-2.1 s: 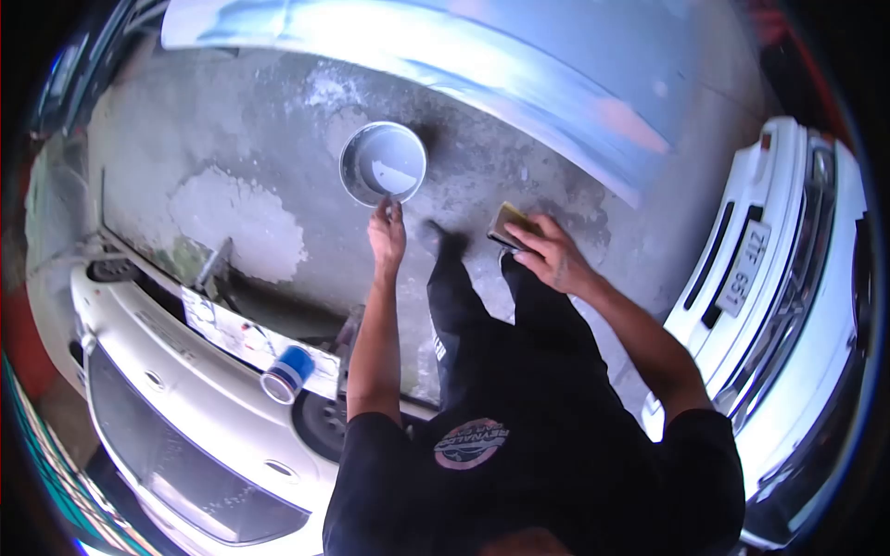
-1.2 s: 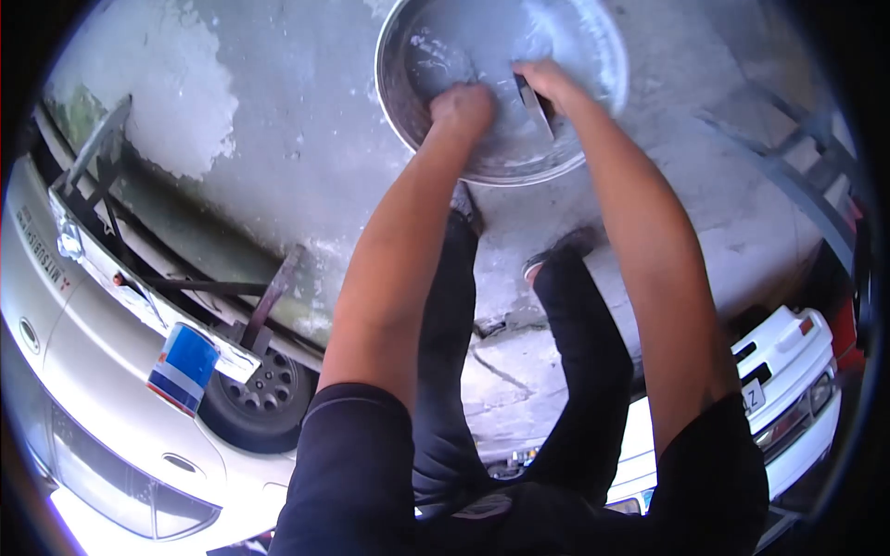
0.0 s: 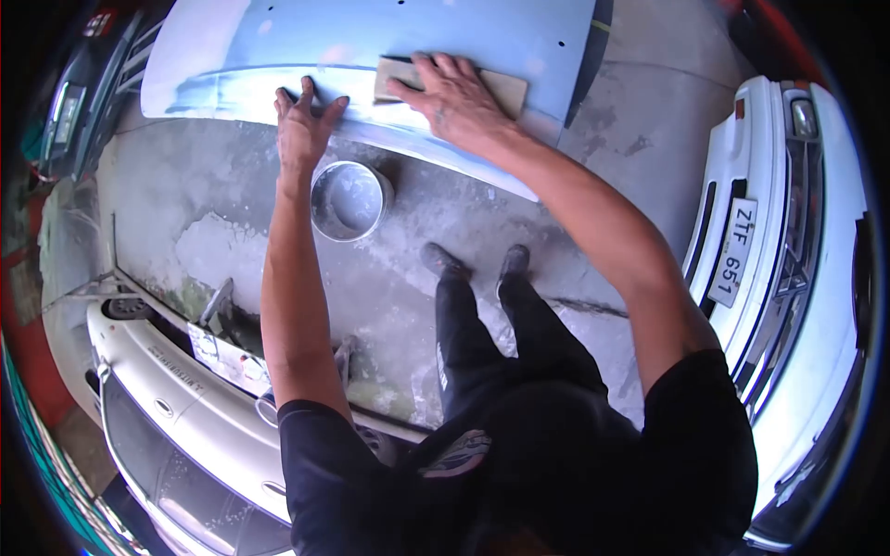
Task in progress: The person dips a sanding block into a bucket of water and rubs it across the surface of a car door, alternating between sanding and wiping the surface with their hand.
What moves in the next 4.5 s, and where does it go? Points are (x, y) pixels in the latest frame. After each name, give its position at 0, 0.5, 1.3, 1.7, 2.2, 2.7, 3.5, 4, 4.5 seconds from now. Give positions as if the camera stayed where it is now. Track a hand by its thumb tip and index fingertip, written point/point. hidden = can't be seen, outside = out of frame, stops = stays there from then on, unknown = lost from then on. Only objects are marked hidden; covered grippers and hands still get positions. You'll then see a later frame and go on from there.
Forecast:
tan rectangular sanding block: (451, 88) (492, 103) (443, 86) (444, 101) (425, 100) (468, 100) (462, 92) (451, 91) (485, 97)
right hand: (455, 103)/(411, 87) (480, 122)/(431, 99) (443, 100)/(396, 81) (425, 121)/(385, 102) (421, 115)/(380, 98) (463, 117)/(416, 96) (447, 109)/(403, 85) (438, 108)/(396, 89) (471, 112)/(427, 92)

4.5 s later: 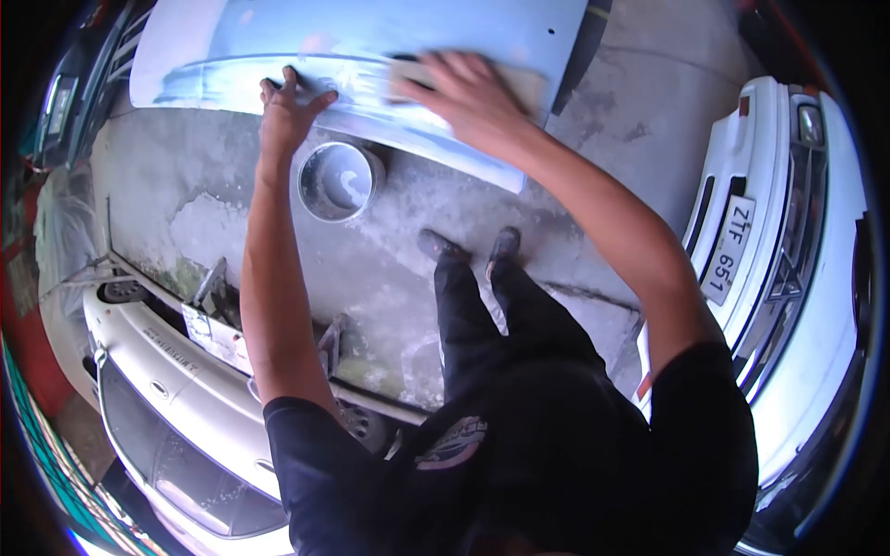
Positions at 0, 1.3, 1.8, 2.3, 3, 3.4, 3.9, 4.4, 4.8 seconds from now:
tan rectangular sanding block: (466, 88) (436, 61) (480, 76) (522, 120) (449, 97) (488, 118) (453, 101) (437, 87) (492, 102)
right hand: (451, 103)/(405, 83) (425, 76)/(378, 63) (467, 86)/(424, 67) (497, 130)/(467, 106) (426, 109)/(384, 87) (460, 130)/(427, 107) (427, 120)/(385, 95) (411, 104)/(376, 85) (471, 109)/(432, 85)

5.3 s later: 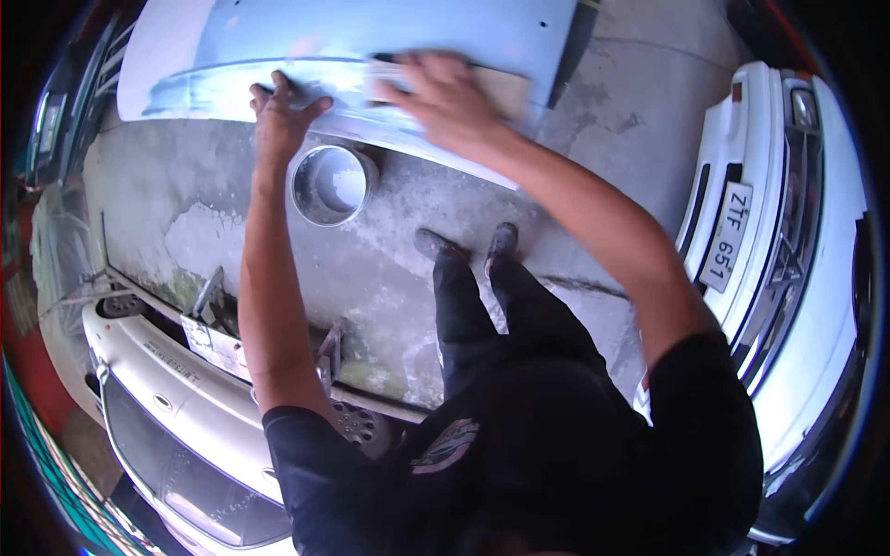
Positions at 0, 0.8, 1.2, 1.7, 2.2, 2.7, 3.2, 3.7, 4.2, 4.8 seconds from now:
tan rectangular sanding block: (448, 86) (560, 129) (567, 132) (574, 132) (548, 115) (527, 101) (495, 97) (459, 103) (420, 90) (453, 97)
right hand: (431, 104)/(384, 83) (546, 141)/(514, 117) (558, 144)/(529, 115) (552, 138)/(516, 113) (529, 123)/(494, 101) (509, 110)/(472, 90) (475, 109)/(437, 90) (430, 118)/(399, 97) (386, 111)/(365, 91) (432, 113)/(390, 95)

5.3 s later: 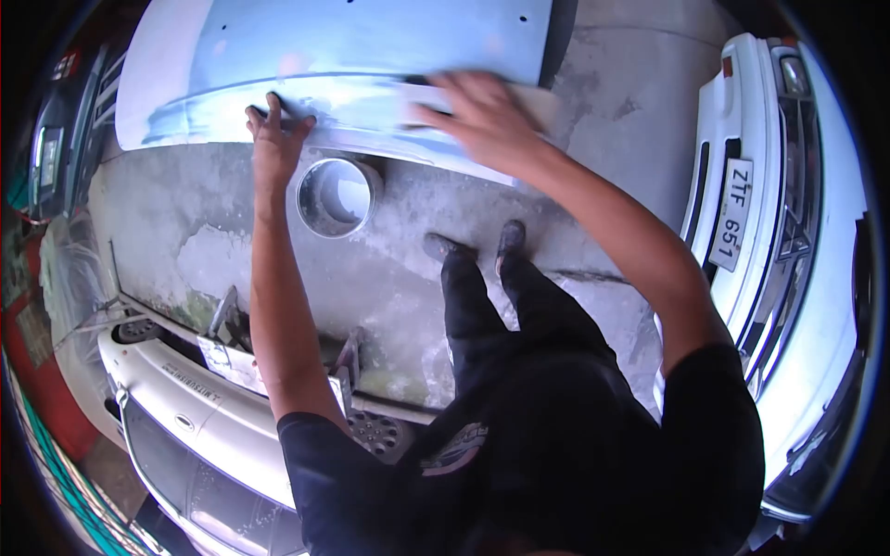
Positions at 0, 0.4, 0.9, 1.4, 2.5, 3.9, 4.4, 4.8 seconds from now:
tan rectangular sanding block: (478, 107) (416, 85) (645, 211) (633, 234) (555, 90) outside (489, 20) (473, 6)
left hand: (311, 118)/(272, 94) (311, 117)/(272, 93) (427, 73)/(352, 60) (613, 180)/(587, 120) (377, 88)/(338, 63) (372, 80)/(336, 57) (371, 81)/(338, 58) unknown
right hand: (457, 122)/(421, 107) (406, 104)/(368, 84) (641, 228)/(642, 205) (631, 250)/(632, 230) (535, 97)/(512, 65) (463, 2)/outside (478, 38)/(450, 12) (451, 19)/outside

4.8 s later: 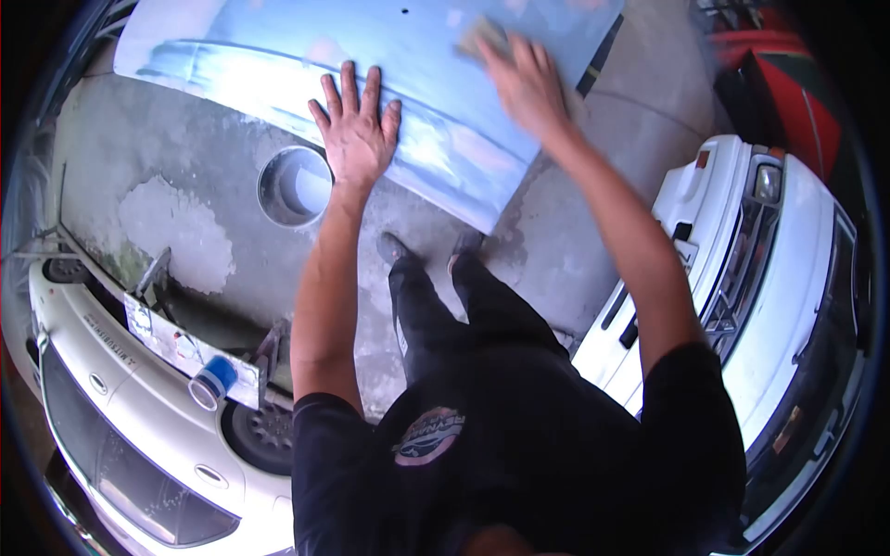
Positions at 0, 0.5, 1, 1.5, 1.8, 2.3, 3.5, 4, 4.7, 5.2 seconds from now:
tan rectangular sanding block: (517, 69) (501, 96) (494, 100) (479, 40) (485, 110) (534, 136) (519, 116) (485, 93) (469, 28) (477, 72)
right hand: (492, 72)/(481, 45) (485, 107)/(469, 77) (480, 100)/(459, 69) (463, 50)/(441, 23) (473, 120)/(449, 92) (513, 126)/(498, 96) (505, 123)/(493, 95) (466, 86)/(447, 57) (445, 31)/(436, 0) (455, 80)/(449, 48)

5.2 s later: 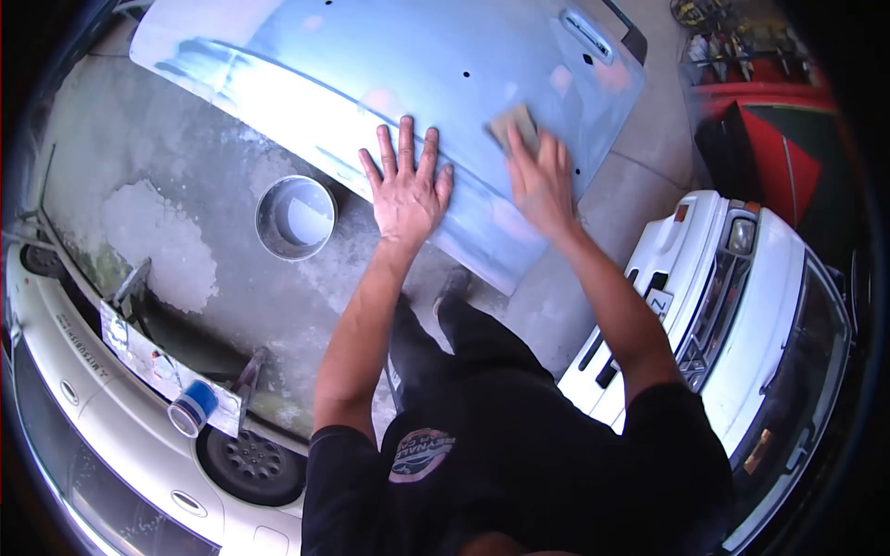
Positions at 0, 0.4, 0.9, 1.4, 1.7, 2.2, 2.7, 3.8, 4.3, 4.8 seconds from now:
tan rectangular sanding block: (531, 156) (529, 131) (524, 153) (536, 107) (556, 152) (560, 148) (543, 105) (570, 84) (489, 126) (454, 157)
right hand: (510, 158)/(510, 127) (506, 131)/(506, 98) (505, 159)/(500, 126) (519, 110)/(507, 79) (542, 159)/(529, 130) (545, 152)/(532, 127) (524, 108)/(513, 80) (557, 86)/(552, 59) (468, 135)/(450, 108) (439, 171)/(416, 144)

